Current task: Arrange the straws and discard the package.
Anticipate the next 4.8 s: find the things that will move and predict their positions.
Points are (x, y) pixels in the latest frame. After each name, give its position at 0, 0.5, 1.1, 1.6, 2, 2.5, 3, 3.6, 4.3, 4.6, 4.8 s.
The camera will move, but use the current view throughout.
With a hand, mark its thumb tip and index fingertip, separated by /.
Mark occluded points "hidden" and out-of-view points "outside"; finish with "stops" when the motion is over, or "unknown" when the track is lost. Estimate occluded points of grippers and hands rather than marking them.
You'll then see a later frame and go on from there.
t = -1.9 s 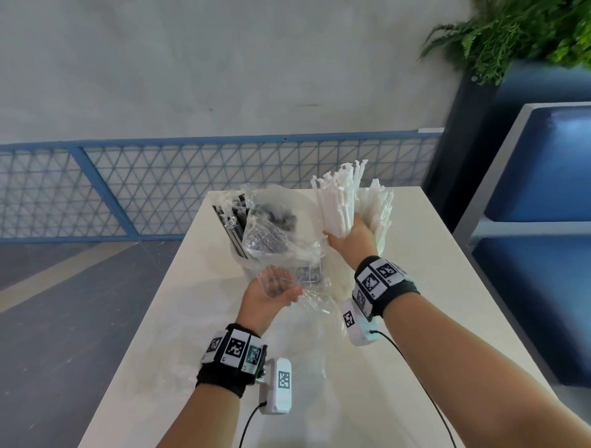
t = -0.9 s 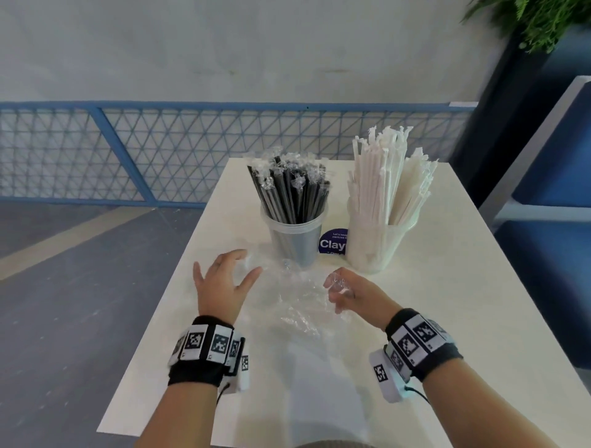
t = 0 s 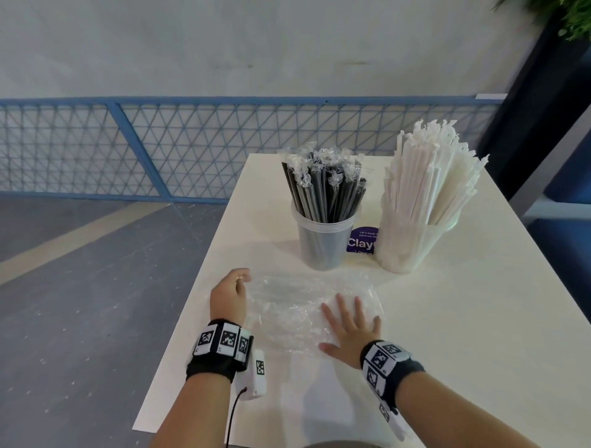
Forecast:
bundle of white wrapped straws: (423, 177) (423, 177) (423, 177) (423, 170) (427, 161) (438, 182) (425, 184) (430, 173) (423, 181) stops
clear plastic straw package: (309, 309) (306, 308) (325, 311) (364, 303) stops
left hand: (234, 283)/(248, 274) (313, 354)/(295, 294) (319, 337)/(297, 282) (432, 215)/(374, 163) (436, 208)/(406, 162) (463, 159)/(448, 99) (430, 210)/(399, 151) (447, 173)/(428, 141) (430, 212)/(388, 155) (326, 278)/(325, 265) (311, 290)/(297, 257)
right hand: (321, 347)/(324, 306) (320, 349)/(333, 303) (363, 330)/(376, 293) (435, 198)/(464, 156) (411, 186)/(434, 155) (451, 142)/(468, 106) (427, 211)/(449, 157) (435, 172)/(449, 153) (434, 173)/(460, 146) (372, 250)/(364, 245) (341, 293)/(341, 257)

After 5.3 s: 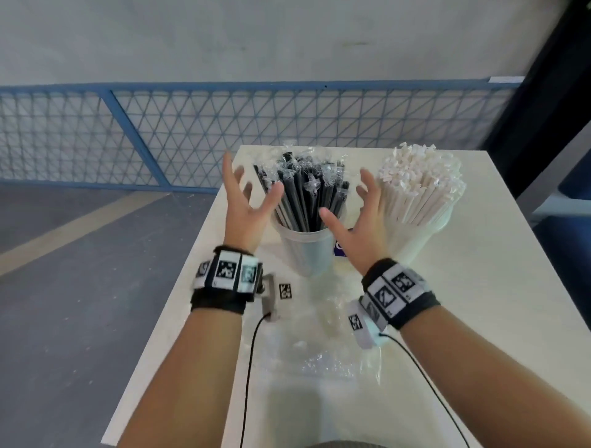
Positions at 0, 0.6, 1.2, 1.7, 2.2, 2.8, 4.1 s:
clear plastic straw package: (309, 337) (309, 337) (283, 329) (263, 310) (225, 284) (227, 330) hidden
left hand: (278, 180)/(230, 155) (304, 156)/(297, 128) (269, 284)/(269, 261) (262, 288)/(232, 255) (214, 308)/(178, 287) (222, 359)/(213, 311) unknown
right hand: (320, 208)/(361, 170) (297, 208)/(316, 152) (286, 280)/(280, 270) (289, 293)/(290, 296) (269, 283)/(276, 259) (266, 336)/(255, 290) unknown

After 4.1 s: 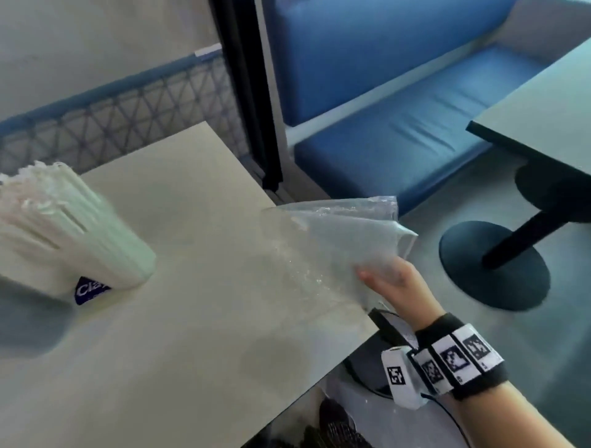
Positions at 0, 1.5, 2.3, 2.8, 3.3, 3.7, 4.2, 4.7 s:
bundle of white wrapped straws: (60, 217) (60, 217) (60, 217) (60, 217) (60, 217) (60, 217) (20, 175) (31, 162)
translucent grey cup for black straws: (28, 319) (28, 319) (28, 319) (28, 319) (28, 319) (28, 319) (17, 266) (33, 244)
translucent container for white straws: (113, 254) (113, 254) (113, 254) (113, 254) (113, 254) (113, 254) (93, 228) (97, 213)

